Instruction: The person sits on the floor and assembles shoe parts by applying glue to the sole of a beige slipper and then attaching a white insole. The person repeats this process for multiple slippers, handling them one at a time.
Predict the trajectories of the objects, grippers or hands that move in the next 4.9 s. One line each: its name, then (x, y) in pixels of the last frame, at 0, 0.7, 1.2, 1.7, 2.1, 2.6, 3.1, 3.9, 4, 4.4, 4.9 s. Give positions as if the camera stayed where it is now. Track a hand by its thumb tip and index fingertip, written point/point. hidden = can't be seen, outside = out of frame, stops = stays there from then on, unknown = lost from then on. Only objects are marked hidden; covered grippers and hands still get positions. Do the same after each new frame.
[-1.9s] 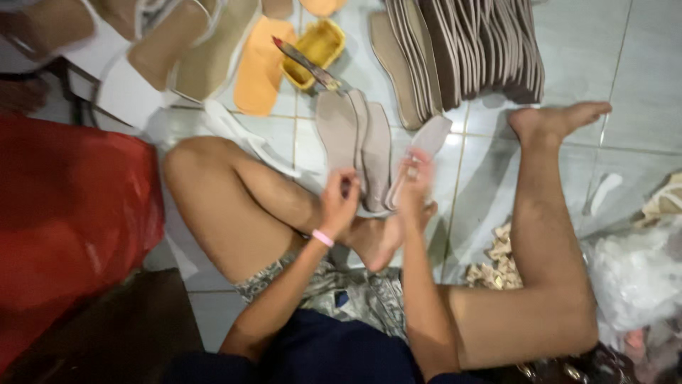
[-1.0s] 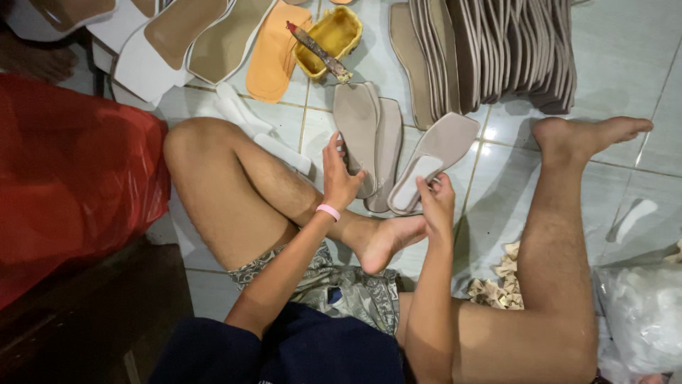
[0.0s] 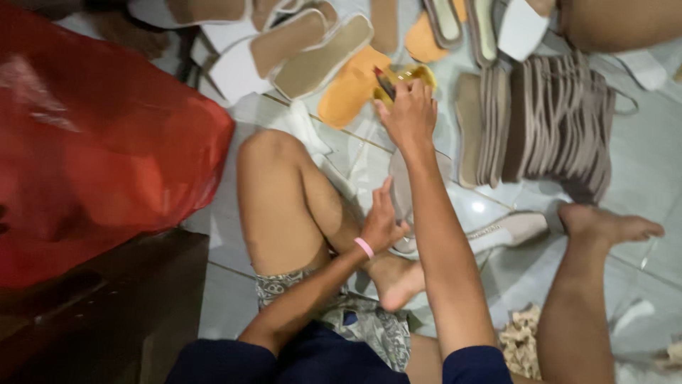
beige slipper sole with logo: (402, 192) (378, 165) (352, 89) (336, 139) (343, 143) (345, 144) (356, 146) (379, 156) (382, 158) (382, 155) (375, 150)
red-tipped glue brush: (388, 85) (410, 94) (447, 124) (420, 80) (426, 81) (458, 84) (575, 60) (419, 186) (417, 186) (405, 202) (392, 250)
left hand: (406, 222)/(388, 172) (397, 205)/(356, 160) (386, 122)/(344, 95) (355, 153)/(337, 133) (333, 140)/(338, 128) (326, 138)/(342, 127) (332, 138)/(365, 133) (354, 150)/(396, 157) (357, 151)/(398, 160) (356, 151)/(398, 157) (349, 146)/(393, 147)
right hand: (380, 102)/(396, 86) (407, 86)/(423, 74) (444, 115)/(458, 108) (413, 81)/(420, 74) (418, 81)/(423, 75) (452, 83)/(459, 79) (571, 54)/(578, 50) (411, 186)/(421, 175) (409, 185)/(418, 173) (400, 200)/(405, 189) (386, 243)/(393, 234)

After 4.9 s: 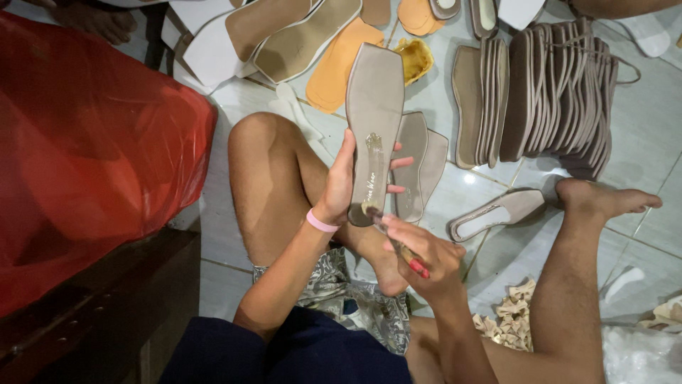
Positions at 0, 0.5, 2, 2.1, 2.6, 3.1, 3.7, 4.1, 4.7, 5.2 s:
beige slipper sole with logo: (373, 134) (386, 139) (382, 139) (384, 138) (395, 147) (387, 146) (354, 183) (363, 182) (370, 189) (407, 166)
red-tipped glue brush: (396, 241) (433, 185) (415, 257) (409, 248) (444, 195) (415, 254) (447, 89) (429, 65) (427, 71) (425, 73)
left hand: (344, 131)/(391, 130) (356, 135)/(405, 143) (352, 137)/(401, 137) (354, 137)/(402, 137) (365, 145)/(414, 154) (357, 141)/(405, 141) (332, 170)/(373, 173) (343, 171)/(379, 176) (352, 175)/(384, 182) (390, 155)/(402, 154)
right hand: (389, 234)/(398, 226) (420, 184)/(437, 176) (404, 251)/(408, 245) (401, 245)/(406, 234) (434, 187)/(445, 181) (410, 251)/(416, 242) (463, 88)/(478, 82) (441, 57)/(465, 64) (430, 68)/(466, 69) (485, 161)/(482, 154)

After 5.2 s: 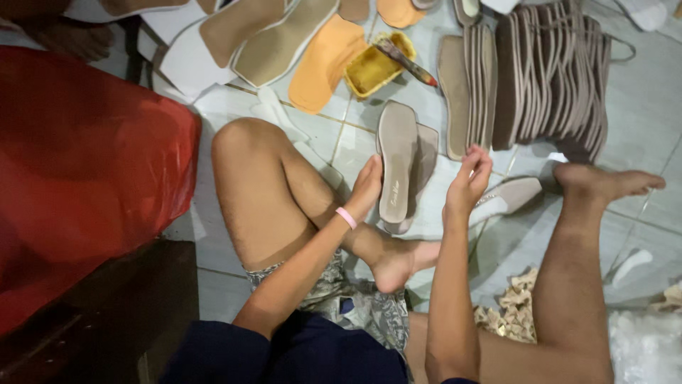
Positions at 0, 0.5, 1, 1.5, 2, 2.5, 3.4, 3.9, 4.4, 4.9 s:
white foam insole pad: (320, 165) (320, 165) (336, 160) (353, 155) (370, 150) (398, 217) (385, 176) stops
left hand: (378, 151)/(392, 149) (378, 183)/(369, 160) (311, 137)/(313, 129) (329, 159)/(330, 156) (359, 157)/(359, 144) (387, 194)/(390, 185) (392, 149)/(395, 143) (392, 153)/(394, 148) stops
right hand: (476, 151)/(473, 144) (473, 192)/(466, 185) (448, 189)/(449, 184) (446, 195)/(446, 190) (429, 202)/(432, 192) (403, 215)/(404, 208) (386, 202)/(397, 191) (385, 200)/(387, 203) stops

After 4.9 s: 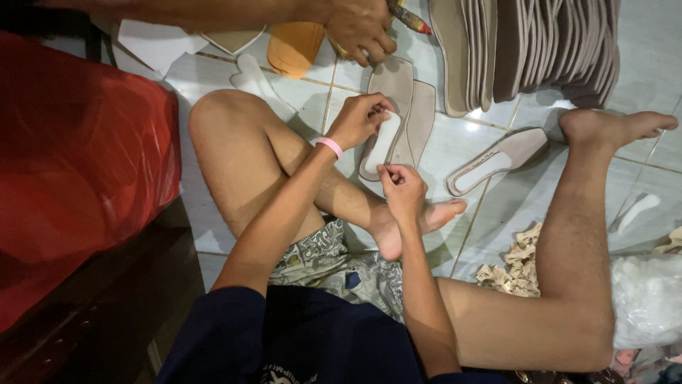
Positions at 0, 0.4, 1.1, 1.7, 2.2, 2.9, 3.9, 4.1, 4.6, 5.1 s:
white foam insole pad: (383, 142) (383, 142) (383, 141) (383, 141) (382, 139) (386, 129) (361, 129) (363, 133) (384, 142) (632, 264)
left hand: (391, 115)/(394, 110) (392, 113)/(393, 108) (393, 114)/(393, 107) (392, 113)/(391, 103) (374, 101)/(362, 89) (392, 135)/(372, 112) (356, 127)/(347, 104) (353, 129)/(361, 110) (384, 151)/(385, 108) (486, 218)/(463, 228)
right hand: (380, 166)/(388, 168) (381, 165)/(388, 167) (378, 164)/(396, 157) (380, 163)/(396, 155) (378, 166)/(397, 149) (383, 167)/(396, 143) (403, 153)/(413, 136) (413, 156)/(419, 139) (390, 190)/(395, 167) (597, 292)/(600, 292)

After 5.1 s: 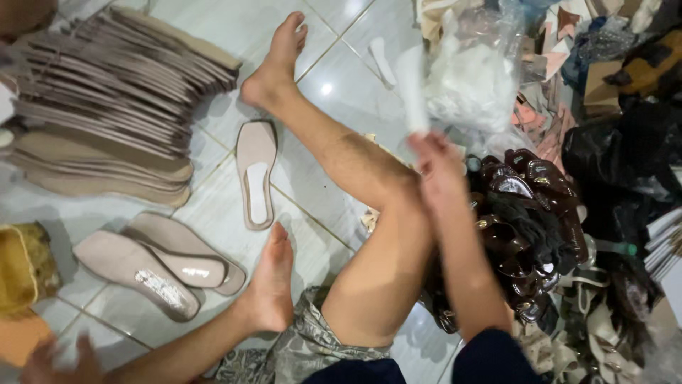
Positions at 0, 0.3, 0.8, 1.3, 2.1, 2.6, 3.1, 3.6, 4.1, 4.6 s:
white foam insole pad: (413, 91) (425, 91) (379, 113) (379, 113) (379, 113) hidden hidden hidden hidden hidden
white foam insole pad: hidden hidden (11, 365) (60, 336) (231, 248) (182, 261) (166, 270) (163, 274) (163, 274) (173, 269)
left hand: (273, 228)/(295, 235) (266, 228)/(287, 228) (70, 356)/outside (85, 339)/(56, 337) (145, 297)/(106, 296) (147, 278)/(138, 268) (150, 273)/(147, 266) (168, 273)/(169, 276) (173, 273)/(158, 280) (175, 274)/(159, 269)
right hand: (413, 144)/(418, 137) (332, 43)/(342, 54) (266, 13)/(273, 28) (253, 28)/(272, 31) (246, 262)/(244, 253) (201, 271)/(198, 253) (189, 273)/(186, 256) (191, 274)/(185, 255) (201, 271)/(195, 258) (198, 279)/(200, 271)

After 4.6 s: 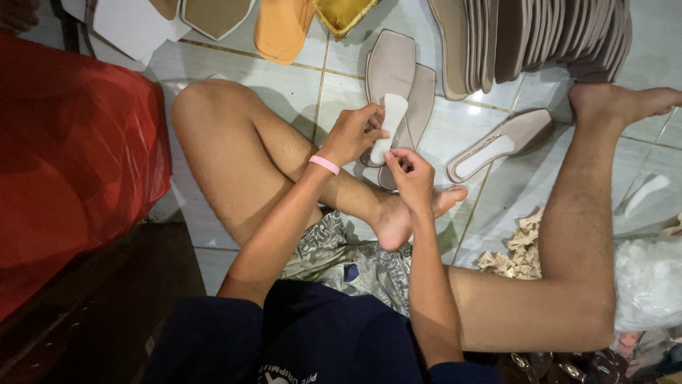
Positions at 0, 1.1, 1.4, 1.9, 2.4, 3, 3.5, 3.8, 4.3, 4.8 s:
left hand: (388, 134)/(384, 116) (383, 129)/(380, 114) (367, 131)/(360, 113) (367, 138)/(365, 121) (372, 137)/(375, 134) (383, 145)/(373, 133) (385, 142)/(370, 129) (388, 127)/(367, 114) (391, 117)/(368, 106) (363, 107)/(387, 91)
right hand: (387, 153)/(389, 149) (382, 148)/(393, 145) (385, 152)/(392, 147) (390, 156)/(399, 143) (401, 158)/(403, 144) (391, 162)/(403, 145) (390, 165)/(406, 143) (387, 164)/(395, 143) (386, 166)/(395, 143) (389, 163)/(405, 140)

